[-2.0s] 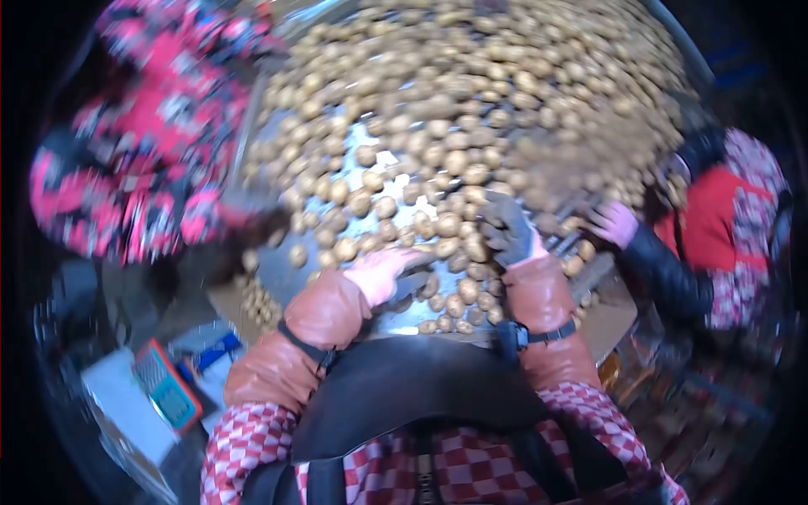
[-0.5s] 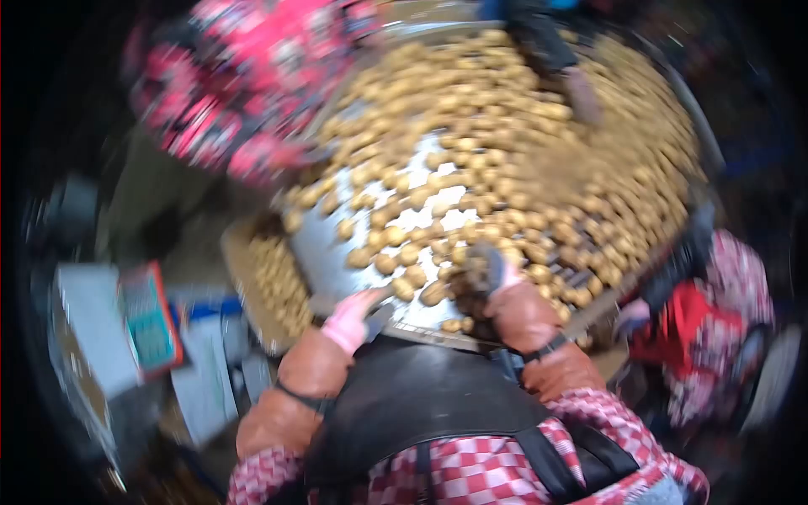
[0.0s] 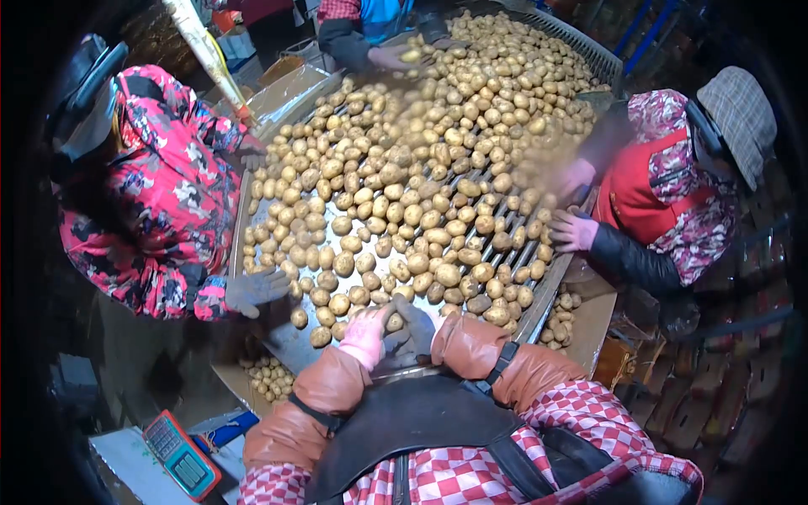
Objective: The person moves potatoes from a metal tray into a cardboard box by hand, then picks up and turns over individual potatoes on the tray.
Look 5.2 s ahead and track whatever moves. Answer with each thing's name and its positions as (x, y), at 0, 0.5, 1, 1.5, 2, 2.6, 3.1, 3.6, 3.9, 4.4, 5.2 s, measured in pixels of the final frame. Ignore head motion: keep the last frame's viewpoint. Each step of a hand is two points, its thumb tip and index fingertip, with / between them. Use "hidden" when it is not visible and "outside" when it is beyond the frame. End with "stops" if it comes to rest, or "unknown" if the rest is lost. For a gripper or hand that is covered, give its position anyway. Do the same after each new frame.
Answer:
first handful of yellow potatoes: hidden hidden hidden hidden hidden (439, 268) (406, 234) (402, 221) (390, 245) (258, 374) hidden
small yellow potato: (394, 322) (306, 359) hidden hidden hidden hidden hidden hidden hidden hidden hidden
left hand: (391, 337)/(397, 306) (322, 361)/(314, 350) (317, 363)/(296, 350) (326, 360)/(300, 347) (321, 336)/(310, 326) (378, 233)/(387, 222) (372, 206)/(372, 200) (360, 220)/(366, 203) (339, 239)/(361, 229) (251, 395)/(244, 377) (310, 278)/(307, 273)
right hand: (403, 300)/(383, 315) (471, 251)/(450, 249) (464, 277)/(445, 278) (399, 243)/(404, 230) (451, 216)/(441, 218) (451, 242)/(433, 243) (436, 213)/(406, 204) (437, 201)/(406, 192) (401, 242)/(382, 226) (281, 342)/(276, 341) (486, 287)/(475, 282)

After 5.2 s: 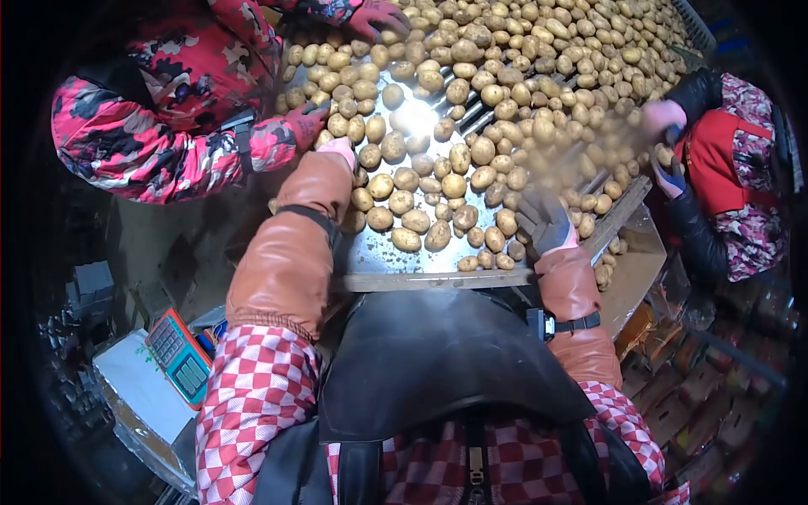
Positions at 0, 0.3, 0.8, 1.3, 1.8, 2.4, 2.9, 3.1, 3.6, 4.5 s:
left hand: (355, 151)/(352, 146) (317, 206)/(308, 194) (426, 192)/(435, 170) (453, 170)/(455, 158) (479, 170)/(488, 158) (462, 171)/(466, 170) (458, 148)/(471, 143) (457, 143)/(471, 140) (465, 142)/(486, 145) (428, 137)/(463, 138)
right hand: (556, 194)/(541, 186) (550, 210)/(534, 203) (545, 149)/(538, 139) (551, 188)/(548, 176) (532, 141)/(526, 127) (495, 177)/(491, 166) (523, 133)/(512, 123) (566, 123)/(575, 115) (553, 127)/(560, 117) (505, 120)/(505, 106)

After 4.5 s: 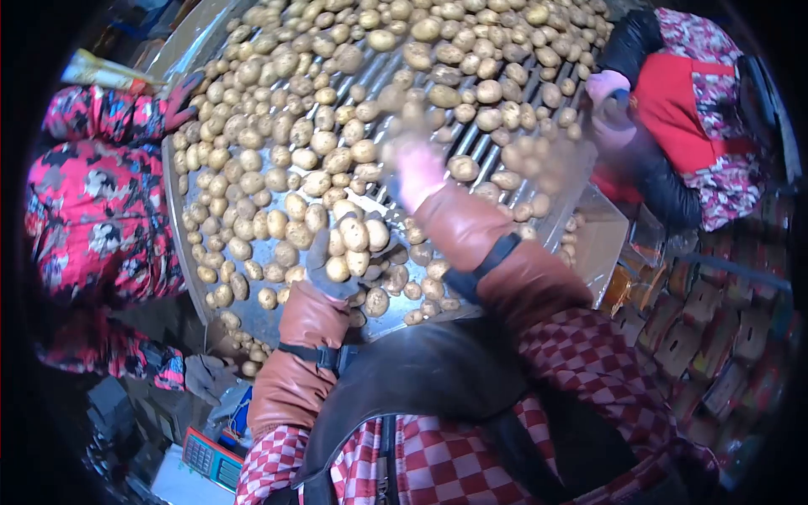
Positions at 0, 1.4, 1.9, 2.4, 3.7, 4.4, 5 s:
large handful of yellow potatoes: (353, 244) (347, 275) (326, 321) (260, 375) hidden hidden hidden
left hand: (321, 231)/(358, 213) (337, 292)/(353, 262) (324, 350)/(311, 320) (302, 407)/(306, 392) (294, 430)/(291, 427) (311, 378)/(312, 373) (284, 375)/(266, 363)
right hand: (404, 159)/(398, 141) (384, 231)/(358, 218) (346, 301)/(313, 289) (300, 360)/(303, 358) (351, 214)/(329, 226) (372, 289)/(362, 269) (372, 325)/(365, 303)

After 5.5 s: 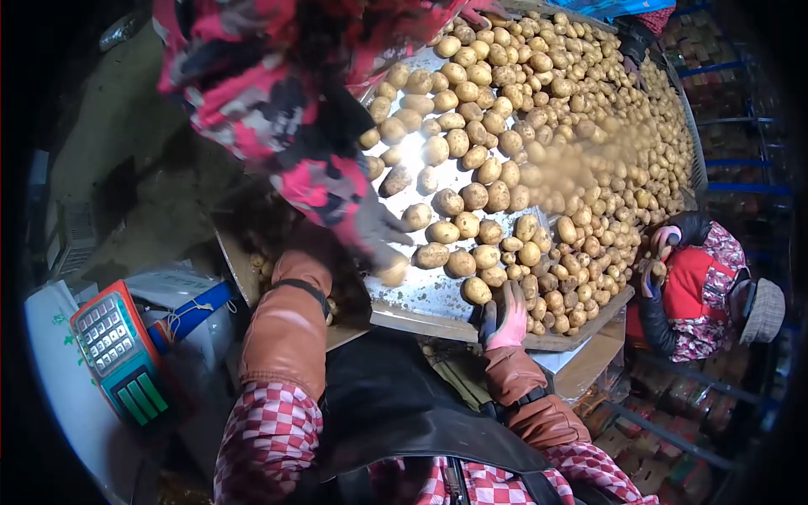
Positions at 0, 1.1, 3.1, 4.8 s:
left hand: (339, 242)/(318, 230) (285, 286)/(280, 262) (365, 327)/(360, 311) (277, 251)/(281, 246)
right hand: (495, 305)/(511, 282) (496, 301)/(508, 280) (445, 304)/(429, 283) (485, 298)/(495, 282)

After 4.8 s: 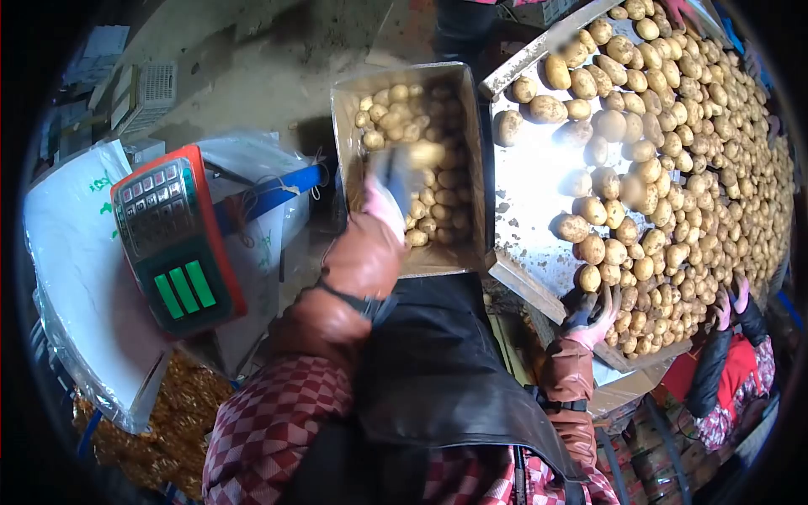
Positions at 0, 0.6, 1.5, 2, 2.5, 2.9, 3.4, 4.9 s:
round yellow potato: hidden hidden (535, 351) (541, 351) (559, 362) (565, 360) (574, 352) (613, 330)
clear plastic box liner: (343, 164) (343, 164) (363, 233) (374, 277) (369, 265) (374, 269) (408, 283) (395, 252)
left hand: (409, 153)/(412, 149) (381, 177)/(395, 170) (373, 249)/(380, 242) (353, 266)/(349, 250) (462, 281)/(463, 254) (432, 276)/(435, 267) (381, 310)/(378, 301) (406, 303)/(408, 296)
right hand: (598, 293)/(612, 282) (596, 295)/(612, 284) (546, 339)/(530, 337) (556, 338)/(540, 335) (572, 346)/(556, 346) (578, 345)/(560, 341) (593, 351)/(581, 328) (630, 321)/(620, 314)

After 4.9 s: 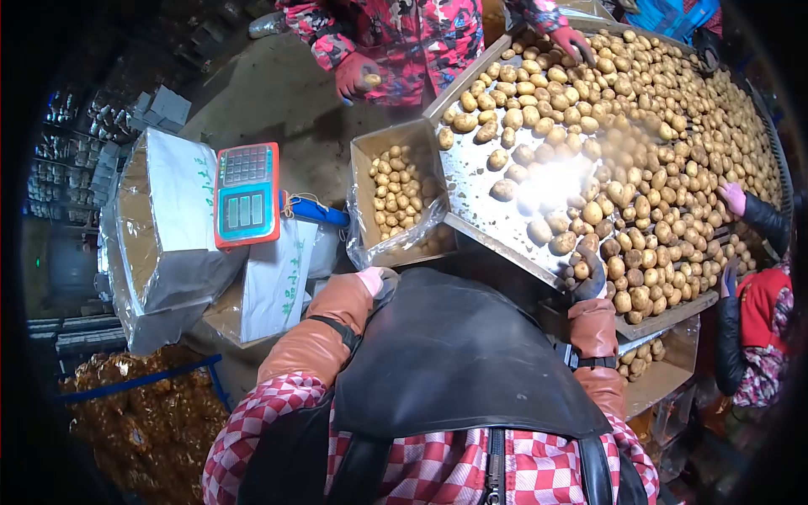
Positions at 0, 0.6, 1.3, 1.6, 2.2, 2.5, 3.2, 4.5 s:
round yellow potato: (582, 268) hidden hidden hidden hidden hidden (574, 258) (567, 251)
clear plastic box liner: (391, 245) (425, 243) (425, 243) (425, 243) (427, 226) (382, 215) (421, 216) (485, 217)
left hand: (399, 283)/(402, 281) (383, 185)/(382, 181) (407, 251)/(412, 245) (413, 259)/(419, 258) (412, 233)/(421, 232) (348, 224)/(339, 217) (401, 247)/(405, 242) (581, 281)/(588, 228)
right hand: (592, 252)/(581, 250) (586, 245)/(573, 246) (587, 259)/(590, 256) (590, 260)/(592, 259) (591, 265)/(590, 262) (584, 263)/(588, 257) (570, 261)/(587, 240) (589, 252)/(573, 243)

